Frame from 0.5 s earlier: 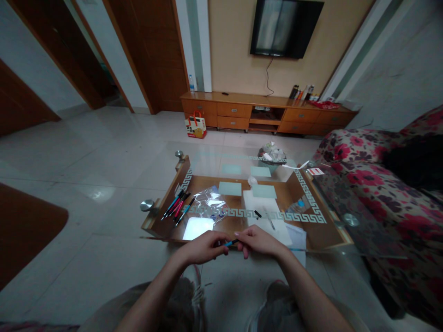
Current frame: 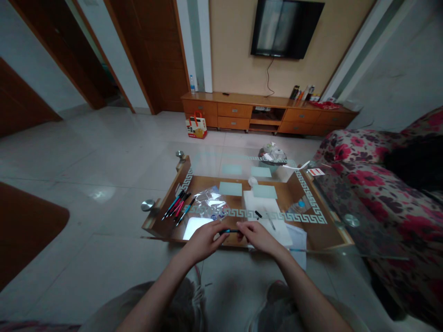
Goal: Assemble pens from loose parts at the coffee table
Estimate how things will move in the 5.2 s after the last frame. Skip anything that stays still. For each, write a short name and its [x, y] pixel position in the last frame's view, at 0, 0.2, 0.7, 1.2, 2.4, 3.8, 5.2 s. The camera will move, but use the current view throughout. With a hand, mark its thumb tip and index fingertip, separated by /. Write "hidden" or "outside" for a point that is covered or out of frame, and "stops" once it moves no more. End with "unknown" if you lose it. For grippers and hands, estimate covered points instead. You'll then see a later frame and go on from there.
blue pen barrel: [226, 231] [226, 231] [226, 229] [227, 224] [224, 217] [226, 229] [225, 229]
black pen grip section: [235, 231] [234, 231] [236, 227] [237, 221] [253, 214] [245, 213] [245, 213]
left hand: [227, 235]/[232, 231] [227, 235]/[231, 231] [226, 232]/[230, 229] [224, 230]/[231, 224] [220, 225]/[225, 220] [224, 233]/[231, 228] [223, 233]/[230, 230]
right hand: [238, 226]/[239, 239] [236, 231]/[238, 236] [236, 231]/[239, 226] [242, 220]/[242, 219] [258, 216]/[253, 209] [243, 225]/[243, 227] [242, 225]/[241, 226]

